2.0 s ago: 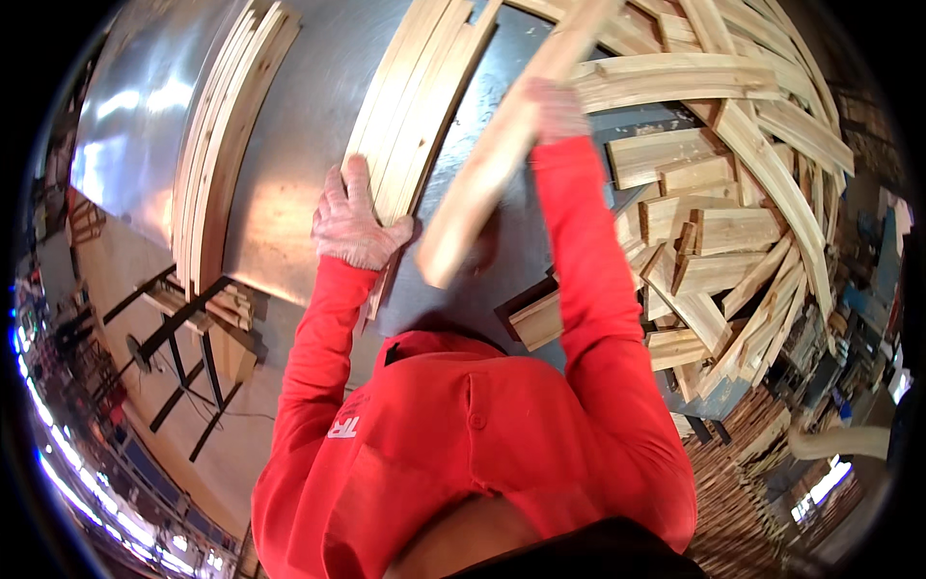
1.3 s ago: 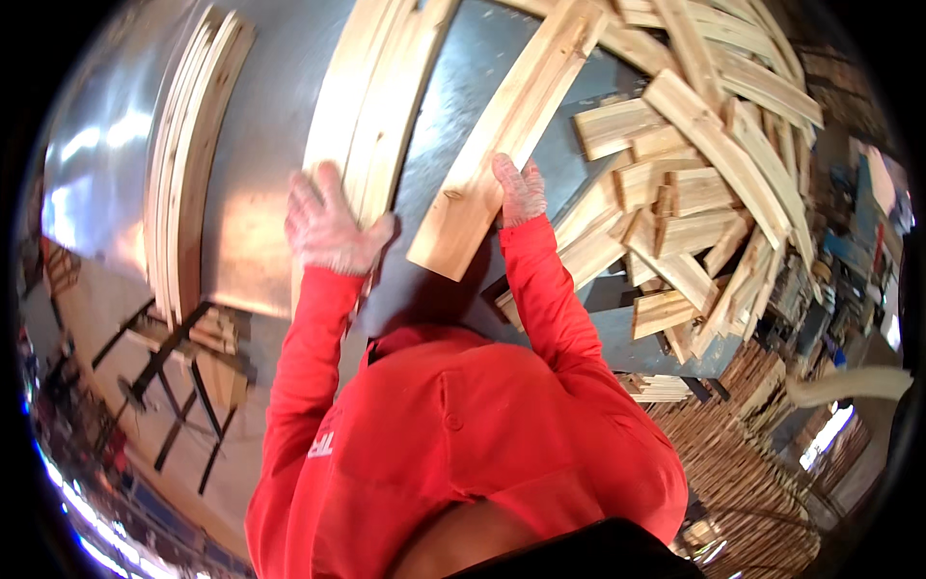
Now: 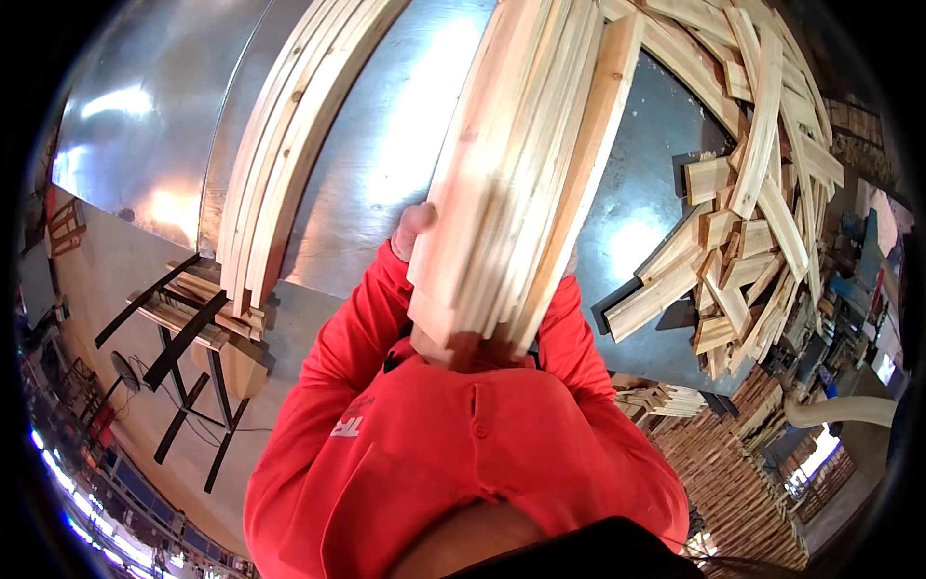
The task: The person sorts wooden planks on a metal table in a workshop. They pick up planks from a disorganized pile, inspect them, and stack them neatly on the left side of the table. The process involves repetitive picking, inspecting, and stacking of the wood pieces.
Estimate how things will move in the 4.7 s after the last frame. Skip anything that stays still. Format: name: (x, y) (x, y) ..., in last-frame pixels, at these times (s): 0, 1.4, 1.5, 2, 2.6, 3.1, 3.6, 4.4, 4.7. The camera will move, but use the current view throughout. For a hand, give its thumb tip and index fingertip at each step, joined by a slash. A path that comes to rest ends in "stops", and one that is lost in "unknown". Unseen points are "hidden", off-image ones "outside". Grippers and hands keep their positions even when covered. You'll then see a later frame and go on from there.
bundle of wooden planks: (506, 174) (187, 114) (176, 111) (202, 125) stops
bundle of pale planks: hidden (735, 118) (735, 118) (748, 135) (651, 199) (587, 190) (590, 199) (573, 195) (587, 180)
pale wooden plank: hidden hidden hidden (781, 208) (729, 198) (699, 172) (586, 190) hidden hidden
light wooden plank: hidden hidden hidden hidden hidden hidden (703, 152) (555, 184) hidden
pinkish wooden plank: hidden (751, 250) (751, 250) (751, 250) (751, 250) (751, 250) (751, 250) (671, 204) (589, 173)
left hand: (422, 210)/(470, 198) (122, 179)/(125, 192) (120, 179)/(114, 186) (287, 96)/(273, 57) (604, 236)/(591, 228) (568, 235)/(560, 231) (596, 230)/(584, 220) (558, 228)/(547, 215) (575, 237)/(568, 217)
right hand: (542, 215)/(532, 194) (183, 210)/(201, 141) (182, 209)/(192, 146) (702, 163)/(728, 172) (716, 264)/(745, 238) (704, 263)/(733, 229) (692, 194)/(719, 167) (669, 267)/(669, 236) (627, 161)/(643, 134)

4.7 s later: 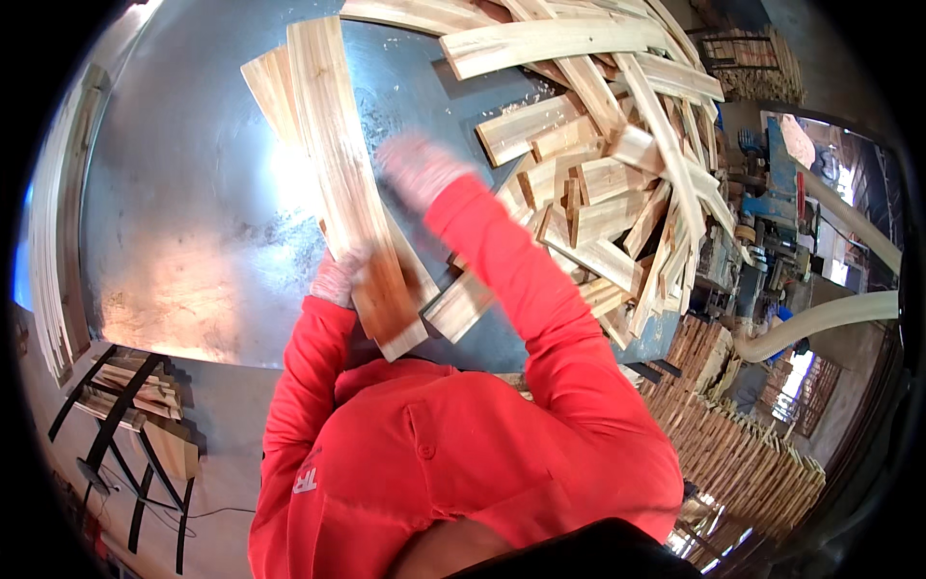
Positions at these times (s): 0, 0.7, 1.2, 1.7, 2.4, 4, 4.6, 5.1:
bundle of pale planks: (333, 181) (341, 171) (347, 193) (261, 186) (287, 172) (165, 177) (81, 170) (69, 194)
pinkish wooden plank: (344, 174) (352, 130) hidden hidden hidden hidden hidden hidden
wide wooden plank: (557, 41) (331, 194) (342, 190) hidden hidden hidden hidden hidden
long wooden plank: (663, 138) (663, 138) (512, 124) (298, 185) (318, 202) hidden hidden hidden
bundle of light planks: hidden hidden hidden hidden (495, 65) (495, 65) (495, 65) (387, 94)
left hand: (357, 244)/(362, 226) (353, 236)/(360, 220) (361, 230)/(374, 222) (294, 258)/(220, 232) (322, 254)/(237, 228) (184, 280)/(136, 257) (86, 285)/(56, 263) (160, 188)/(126, 146)
right hand: (390, 147)/(419, 114) (457, 228)/(502, 186) (513, 149)/(515, 132) (313, 220)/(311, 190) (354, 205)/(335, 173) (357, 225)/(348, 202) (401, 176)/(394, 136) (446, 106)/(417, 83)

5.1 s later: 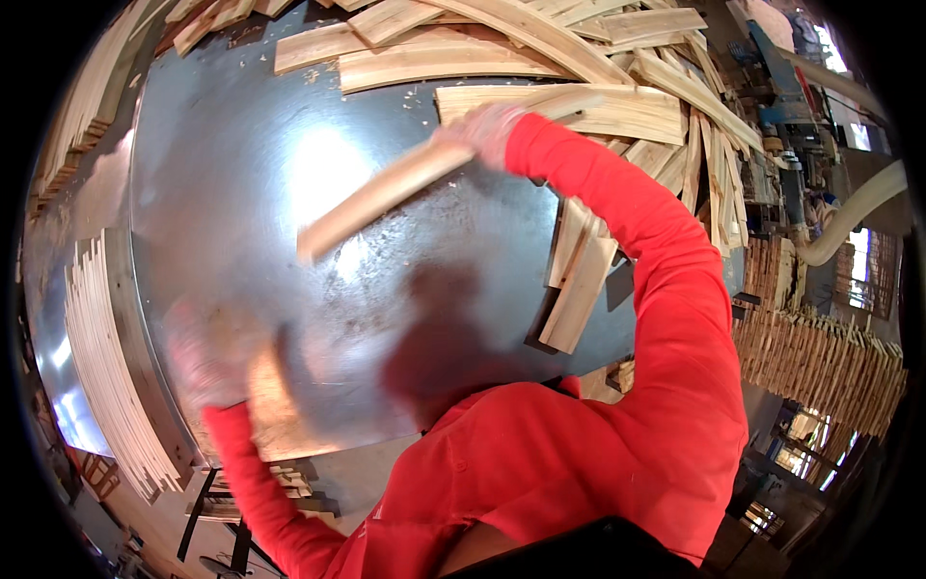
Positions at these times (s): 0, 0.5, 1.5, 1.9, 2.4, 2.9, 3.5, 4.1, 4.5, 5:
bundle of light planks: (427, 162) (371, 219) (401, 251) (432, 244) (381, 263) (386, 263) (411, 237) (365, 215) (363, 211) (362, 253)
tan wooden plank: (579, 113) (556, 126) (436, 249) hidden hidden hidden hidden hidden hidden hidden
smooth wooden plank: hidden (598, 100) (529, 213) (451, 237) hidden hidden hidden hidden hidden hidden
streaked wooden plank: hidden hidden (584, 123) (587, 129) (435, 250) (436, 257) hidden hidden hidden hidden
long pale plank: hidden (663, 74) (663, 74) (663, 74) (663, 74) (509, 178) (469, 226) hidden hidden hidden
long tan plank: hidden hidden hidden hidden hidden (567, 59) (507, 31) (440, 193) (449, 207) hidden
wooden plank with dark knots: hidden hidden hidden hidden (748, 200) (748, 200) (748, 200) (748, 200) (679, 197) (690, 318)
left hand: (239, 327)/(185, 307) (369, 310)/(351, 287) (430, 298)/(407, 284) (462, 305)/(429, 285) (434, 329)/(372, 316) (439, 323)/(371, 329) (480, 316)/(400, 312) (453, 300)/(383, 283) (445, 302)/(383, 277) (438, 349)/(365, 338)
right hand: (480, 147)/(440, 135) (535, 144)/(504, 111) (520, 250)/(528, 252) (570, 158)/(542, 103) (391, 236)/(400, 192) (471, 210)/(472, 185) (552, 76)/(573, 30) (431, 259)/(428, 231) (636, 200)/(669, 182) (589, 218)/(524, 222)

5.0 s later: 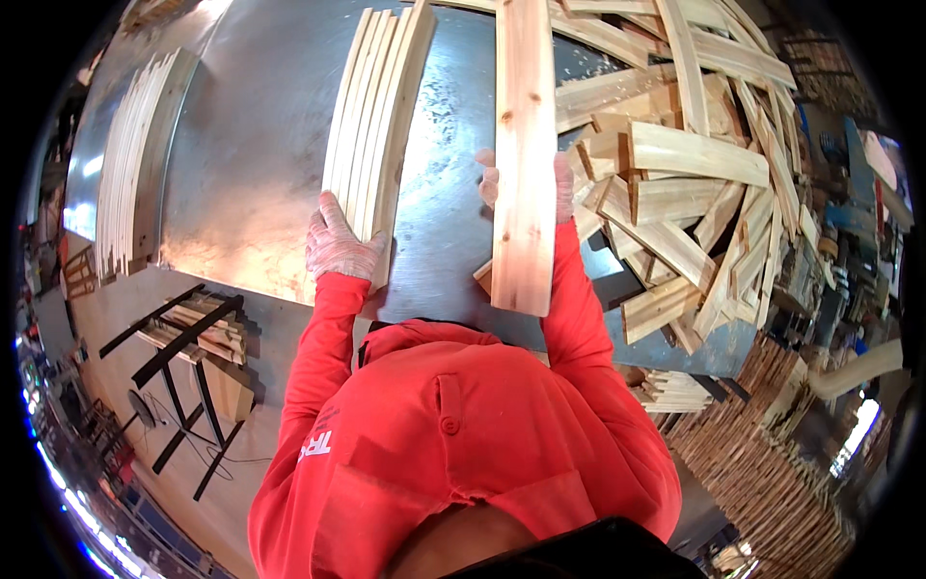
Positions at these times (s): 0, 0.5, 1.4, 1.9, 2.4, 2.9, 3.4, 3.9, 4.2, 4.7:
bundle of light planks: (370, 145) (345, 164) (174, 156) (145, 159) (140, 174) stops
wooden plank with dark knots: (524, 152) (270, 183) (68, 218) (61, 209) (44, 272) (140, 436) (145, 364) hidden hidden hidden
yellowish wooden plank: hidden hidden hidden hidden hidden hidden hidden hidden (621, 22) (461, 92)
cream wooden plank: (702, 153) (702, 153) (702, 153) (702, 153) (702, 153) (702, 153) (702, 153) (702, 153) (702, 153) (632, 86)
left hand: (378, 238)/(319, 193) (323, 218)/(347, 202) (155, 227)/(140, 212) (145, 240)/(119, 224) (134, 242)/(136, 230) (174, 425)/(180, 427) (200, 343)/(209, 347) (275, 353)/(281, 352) (286, 270)/(294, 253) (445, 100)/(488, 126)
right hand: (562, 159)/(498, 143) (413, 184)/(393, 169) (176, 185)/(208, 141) (137, 202)/(173, 161) (135, 198)/(135, 175) (176, 193)/(160, 179) (197, 212)/(207, 198) (355, 187)/(375, 147) (588, 93)/(652, 77) (567, 112)/(601, 104)

